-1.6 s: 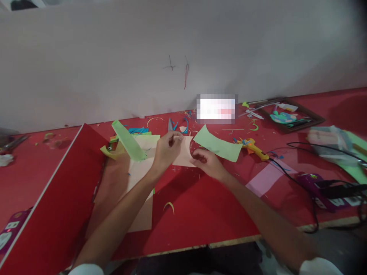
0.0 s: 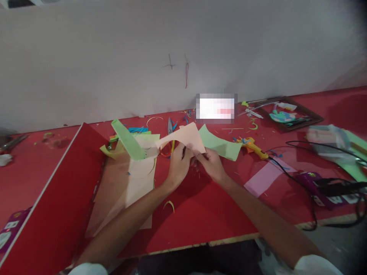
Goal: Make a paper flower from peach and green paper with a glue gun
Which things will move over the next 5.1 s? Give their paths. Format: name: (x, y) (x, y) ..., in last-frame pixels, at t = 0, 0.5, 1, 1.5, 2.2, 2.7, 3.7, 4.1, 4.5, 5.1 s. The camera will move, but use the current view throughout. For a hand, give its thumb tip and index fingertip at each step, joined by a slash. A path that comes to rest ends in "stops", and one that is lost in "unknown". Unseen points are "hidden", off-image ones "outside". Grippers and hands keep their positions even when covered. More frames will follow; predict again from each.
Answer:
peach paper sheet with curved cutout: (186, 136) (163, 121) (168, 120) (177, 120) (189, 136) (143, 107) (157, 112) (168, 120) (168, 118) (177, 126)
red and yellow handled scissors: (171, 133) (176, 140) (181, 146) (189, 161) (211, 147) (187, 162) (189, 162) (192, 160) (191, 158) (198, 158)
left hand: (192, 143)/(189, 153) (169, 127)/(163, 142) (173, 129)/(167, 141) (179, 128)/(170, 139) (197, 148)/(184, 159) (160, 121)/(157, 136) (173, 129)/(169, 144) (184, 134)/(175, 150) (184, 135)/(175, 151) (190, 144)/(180, 158)
right hand: (194, 151)/(194, 158) (167, 147)/(166, 145) (176, 150)/(179, 145) (181, 169)/(187, 161) (193, 154)/(201, 158) (185, 172)/(185, 174) (182, 172)/(191, 175) (184, 170)/(191, 173) (184, 170)/(192, 173) (190, 164)/(195, 168)

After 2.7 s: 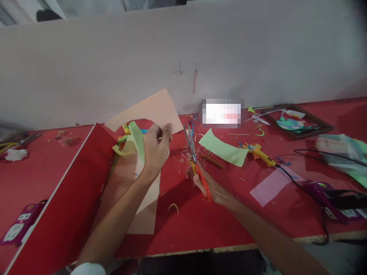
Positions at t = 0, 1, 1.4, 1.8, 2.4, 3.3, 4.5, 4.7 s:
peach paper sheet with curved cutout: (155, 110) (168, 115) (178, 123) (178, 121) (186, 129) (200, 139) (170, 115) (174, 118)
red and yellow handled scissors: (195, 164) (196, 165) (199, 163) (199, 161) (206, 161) (228, 152) (193, 165) (196, 164)
left hand: (170, 123)/(166, 138) (183, 131)/(177, 146) (193, 137)/(183, 152) (193, 138)/(183, 153) (198, 147)/(188, 160) (202, 156)/(194, 163) (178, 130)/(172, 139) (180, 136)/(177, 142)
right hand: (193, 174)/(191, 176) (188, 175)/(197, 178) (191, 173)/(197, 175) (191, 173)/(198, 176) (197, 166)/(202, 171) (208, 156)/(210, 168) (187, 177)/(191, 177) (188, 174)/(193, 176)

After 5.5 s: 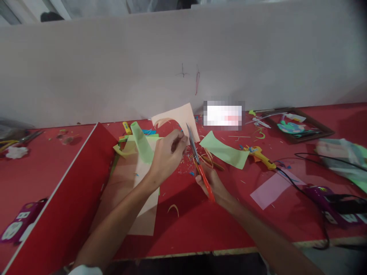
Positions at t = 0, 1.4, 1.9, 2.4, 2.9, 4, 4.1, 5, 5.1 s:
peach paper sheet with curved cutout: (180, 118) (181, 127) (182, 131) (166, 132) (172, 129) stops
red and yellow handled scissors: (198, 163) (199, 162) (201, 160) (201, 161) (211, 191) (215, 191) stops
wide peach paper strip: hidden hidden hidden (195, 155) (198, 152) (213, 146) (214, 148) (214, 141) (214, 141)
narrow peach paper strip: hidden hidden hidden hidden hidden (210, 155) (211, 156) (180, 140) (176, 139)
left hand: (186, 137)/(183, 148) (189, 142)/(186, 152) (194, 149)/(190, 157) (167, 143)/(166, 138) (194, 152)/(188, 156) (208, 160)/(207, 160) (208, 161)/(207, 160) (176, 144)/(176, 139) (172, 145)/(172, 137)
right hand: (191, 175)/(199, 178) (190, 174)/(198, 177) (191, 171)/(200, 177) (195, 172)/(204, 176) (223, 200)/(219, 192) (213, 155)/(214, 157) (214, 155)/(215, 157) (217, 151)/(218, 155) (216, 152)/(217, 156)

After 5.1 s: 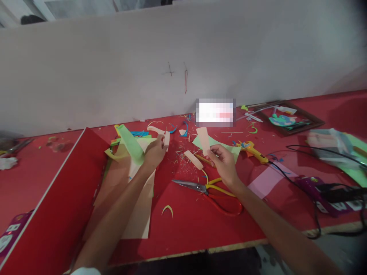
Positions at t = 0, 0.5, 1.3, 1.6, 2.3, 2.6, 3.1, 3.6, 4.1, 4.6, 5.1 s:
green paper cone on peach flower base: (133, 147) (133, 147) (133, 147) (133, 147) (133, 147) (133, 147) (133, 147) (135, 148) (143, 142) (162, 138) (177, 149)
wide peach paper strip: (204, 140) (204, 140) (204, 140) (203, 141) (201, 142) (201, 142) (201, 142) (201, 143) (198, 146) (193, 152) (194, 150)
narrow peach paper strip: (193, 160) (189, 155) (163, 135) (165, 140) (171, 149) (171, 149) (168, 148) (168, 148) hidden hidden hidden
left hand: (165, 145)/(165, 137) (193, 167)/(198, 168) (164, 143)/(168, 139) (161, 151)/(170, 144) (168, 149)/(173, 147) (171, 149)/(171, 152) (165, 136)/(169, 135) (145, 149)/(134, 145) (151, 140)/(141, 134) (167, 136)/(160, 131) (181, 149)/(179, 139)
right hand: (207, 150)/(209, 154) (208, 150)/(209, 154) (208, 150)/(210, 154) (207, 151)/(209, 154) (206, 152)/(208, 155) (205, 152)/(208, 155) (205, 152)/(208, 155) (206, 152)/(207, 155) (203, 155)/(205, 158) (198, 160)/(201, 163) (200, 159)/(202, 160)

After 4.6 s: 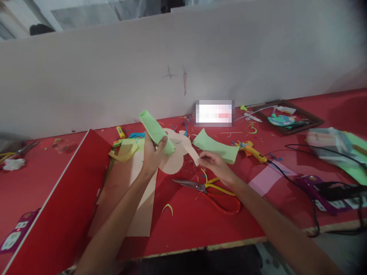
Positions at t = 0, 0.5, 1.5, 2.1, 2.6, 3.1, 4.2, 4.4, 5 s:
red and yellow handled scissors: (206, 189) (206, 189) (206, 189) (231, 175) (223, 162) stops
yellow glue gun: (252, 151) (252, 151) (252, 151) (252, 151) (252, 151) hidden (186, 156) (185, 156) (192, 155)
green paper cone on peach flower base: (162, 138) (176, 149) (176, 146) stops
wide peach paper strip: (192, 151) (193, 149) (171, 160) (160, 166) (173, 163) (170, 163) (166, 167) (167, 168) (168, 165)
left hand: (167, 136)/(160, 132) (181, 149)/(179, 139) (167, 163)/(170, 163) (164, 162)/(167, 164) (170, 166)/(173, 167) (168, 165)/(169, 168) (163, 166)/(164, 166) stops
right hand: (197, 160)/(200, 163) (199, 158)/(201, 159) (215, 196)/(206, 184) (239, 188)/(241, 175) (241, 159)/(246, 160) unknown

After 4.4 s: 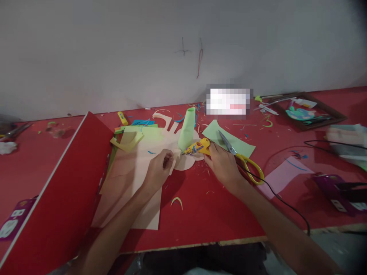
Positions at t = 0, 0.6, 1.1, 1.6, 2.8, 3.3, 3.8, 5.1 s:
yellow glue gun: (200, 147) (210, 147) (213, 144) (214, 144) stops
wide peach paper strip: (175, 159) (176, 156) (178, 157) (180, 160) (182, 161) (181, 160) (179, 162) (177, 166)
left hand: (173, 158)/(173, 158) (172, 157)/(173, 159) (173, 156)/(175, 158) (177, 160)/(180, 157) (180, 164)/(183, 161) (179, 162)/(177, 156) (176, 163)/(175, 164) (175, 160)/(177, 157)
right hand: (206, 153)/(206, 148) (210, 154)/(214, 152) (211, 152)/(216, 151) (211, 152)/(216, 151) (213, 152)/(217, 150) (214, 151)/(219, 148) (212, 151)/(217, 150) (212, 150)/(220, 149)

